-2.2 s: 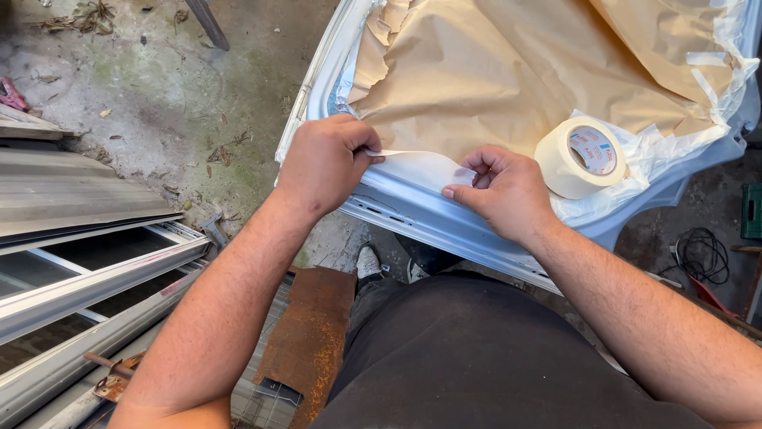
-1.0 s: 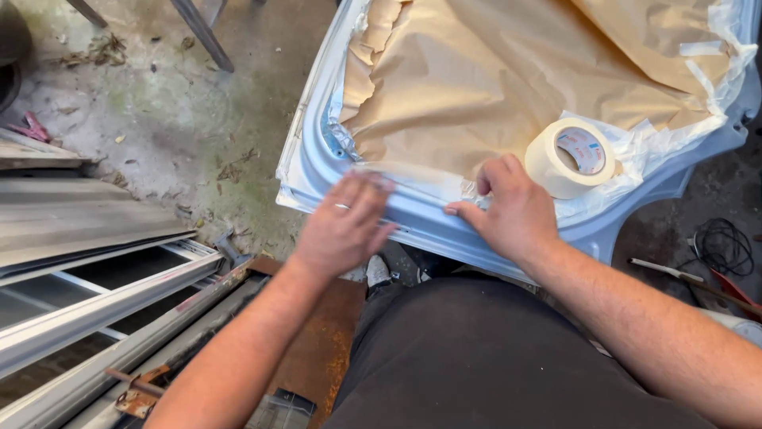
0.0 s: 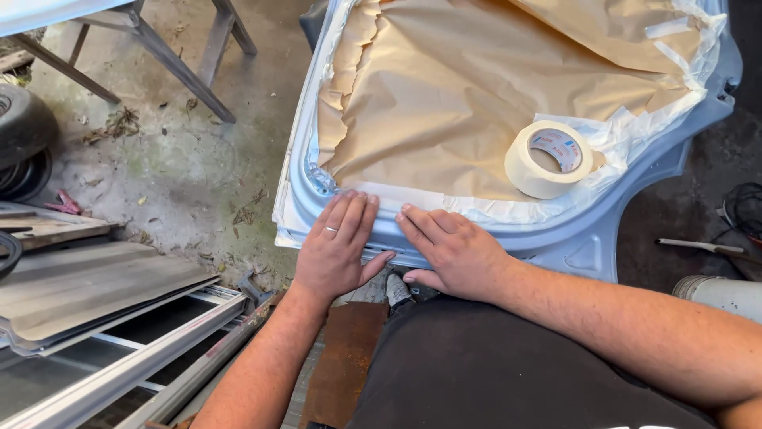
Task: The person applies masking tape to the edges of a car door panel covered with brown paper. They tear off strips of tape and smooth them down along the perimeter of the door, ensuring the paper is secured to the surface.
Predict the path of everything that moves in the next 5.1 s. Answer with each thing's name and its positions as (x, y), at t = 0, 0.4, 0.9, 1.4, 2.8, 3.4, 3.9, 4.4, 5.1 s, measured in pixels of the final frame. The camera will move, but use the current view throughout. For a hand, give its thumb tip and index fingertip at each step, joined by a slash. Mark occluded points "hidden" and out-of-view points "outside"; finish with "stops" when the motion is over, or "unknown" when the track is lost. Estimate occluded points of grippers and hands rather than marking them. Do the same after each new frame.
roll of cream masking tape: (549, 158) (549, 158) (549, 158) (549, 158) (332, 194) (221, 78) (203, 78) (482, 195) (502, 165)
strip of masking tape: hidden hidden hidden hidden hidden hidden (160, 117) (184, 25) (291, 228)
left hand: (396, 250)/(376, 196) (404, 263)/(387, 192) (430, 271)/(420, 206) (389, 247)/(358, 198) (306, 216)/(295, 202) (188, 71)/(172, 47) (130, 95)/(131, 106) (160, 26)/(149, 3) (249, 204)/(241, 161)
right hand: (404, 277)/(400, 214) (422, 289)/(411, 211) (451, 271)/(436, 224) (547, 212)/(535, 169) (341, 273)/(351, 231) (236, 155)/(239, 37) (165, 112)/(176, 104) (428, 199)/(466, 167) (334, 266)/(354, 262)

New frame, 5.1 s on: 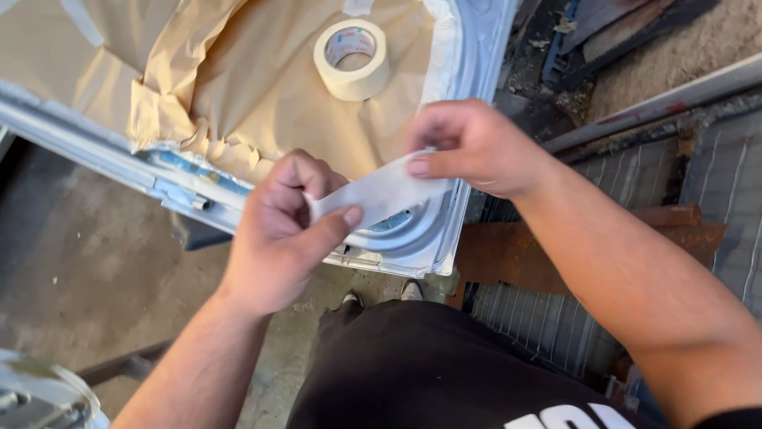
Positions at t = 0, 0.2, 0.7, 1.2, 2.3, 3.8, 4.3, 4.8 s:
strip of masking tape: (379, 194) (452, 170) (530, 295) (400, 261) (395, 207) (398, 218) (399, 222) (396, 226)
left hand: (352, 221)/(313, 208) (375, 203)/(374, 146) (366, 224)/(388, 204) (351, 301)/(372, 254) (378, 249)/(369, 247) (395, 262)/(385, 260) stops
right hand: (417, 170)/(415, 155) (501, 172)/(503, 159) (575, 284)/(579, 265) (424, 264)/(429, 245) (421, 185)/(410, 164) (420, 186)/(416, 187) (415, 189)/(420, 189) (410, 193)/(414, 190)

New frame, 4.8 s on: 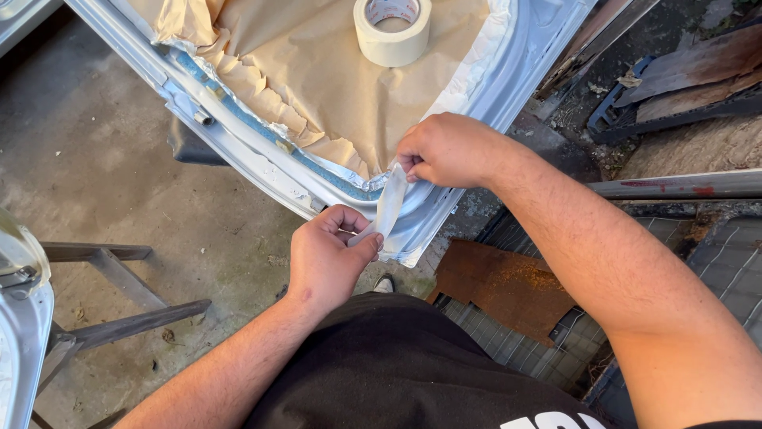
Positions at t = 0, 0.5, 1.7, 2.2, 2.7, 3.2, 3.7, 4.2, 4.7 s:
strip of masking tape: (389, 205) (391, 206) (397, 209) (393, 207) (379, 208) (394, 206) (379, 200) stops
left hand: (377, 240)/(369, 236) (373, 240)/(366, 234) (372, 245)/(368, 236) (357, 217)/(357, 205) (349, 224)/(344, 206) (365, 233)/(356, 225) (349, 211)/(336, 202) (346, 209)/(334, 196) (346, 198)/(336, 187)
right hand: (415, 179)/(421, 177) (414, 181)/(421, 188) (402, 212)/(420, 200) (406, 210)/(415, 203) (407, 201)/(408, 201) (413, 206)/(415, 195) (410, 197)/(408, 198) (430, 208)/(416, 180) (390, 203)/(401, 196)

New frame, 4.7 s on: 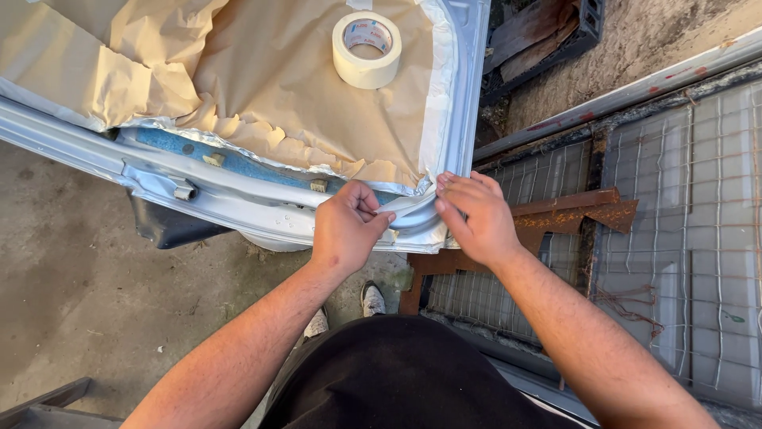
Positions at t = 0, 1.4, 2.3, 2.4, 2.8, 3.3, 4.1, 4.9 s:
left hand: (387, 218)/(372, 212) (391, 219)/(377, 211) (394, 209)/(390, 197) (395, 210)/(392, 197) (378, 190)/(369, 187) (383, 212)/(367, 200) (417, 207)/(414, 206) (403, 195)/(403, 175)
right hand: (434, 204)/(433, 195) (419, 209)/(441, 193) (410, 216)/(445, 195) stops

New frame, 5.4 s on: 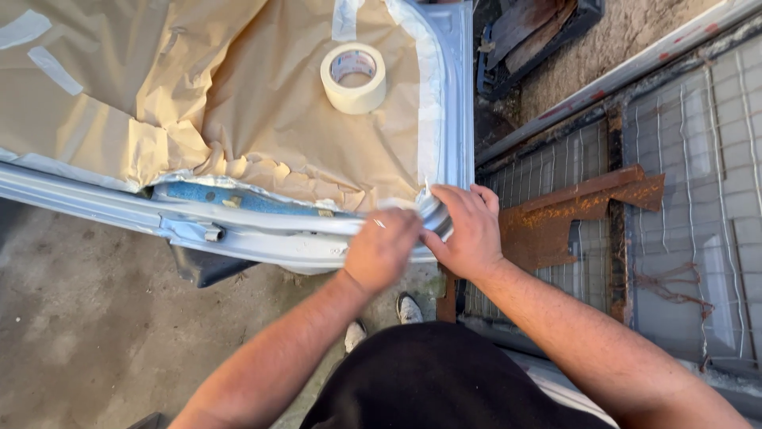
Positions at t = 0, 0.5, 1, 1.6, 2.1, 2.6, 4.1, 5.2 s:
left hand: (420, 231)/(422, 221) (438, 238)/(421, 200) (440, 237)/(425, 189) (447, 228)/(417, 183) (430, 223)/(416, 209) (392, 217)/(412, 204) (384, 215)/(384, 215) (303, 246)/(299, 210)
right hand: (413, 230)/(433, 191) (433, 235)/(422, 191) (437, 237)/(431, 186) (441, 202)/(446, 203) (445, 211)/(445, 202) (441, 216)/(451, 195) (400, 217)/(436, 188) (407, 223)/(443, 195)

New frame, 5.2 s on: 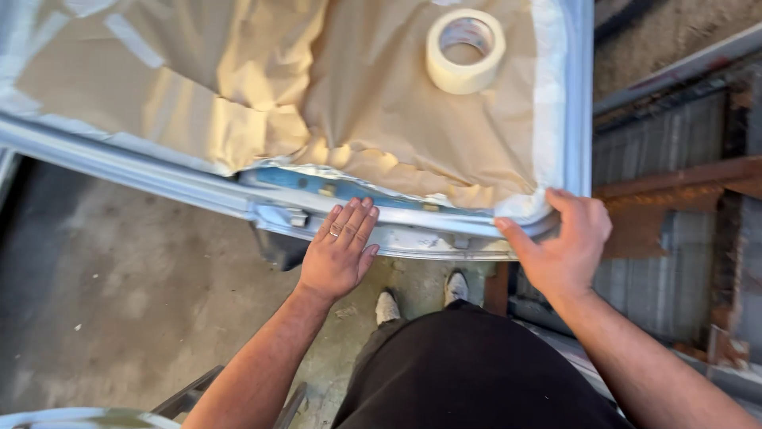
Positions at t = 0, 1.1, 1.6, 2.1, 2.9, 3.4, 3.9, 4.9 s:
left hand: (380, 244)/(378, 207) (274, 258)/(242, 266) (305, 232)/(274, 223) (285, 225)/(254, 179) (486, 307)/(481, 298) (421, 354)/(423, 367) (449, 207)/(458, 205) (441, 228)/(449, 201)
right hand: (498, 225)/(546, 197) (503, 225)/(550, 195) (506, 229)/(552, 195) (501, 220)/(550, 191) (504, 229)/(545, 192) (499, 223)/(534, 209) (500, 222)/(499, 218) (450, 239)/(458, 213)

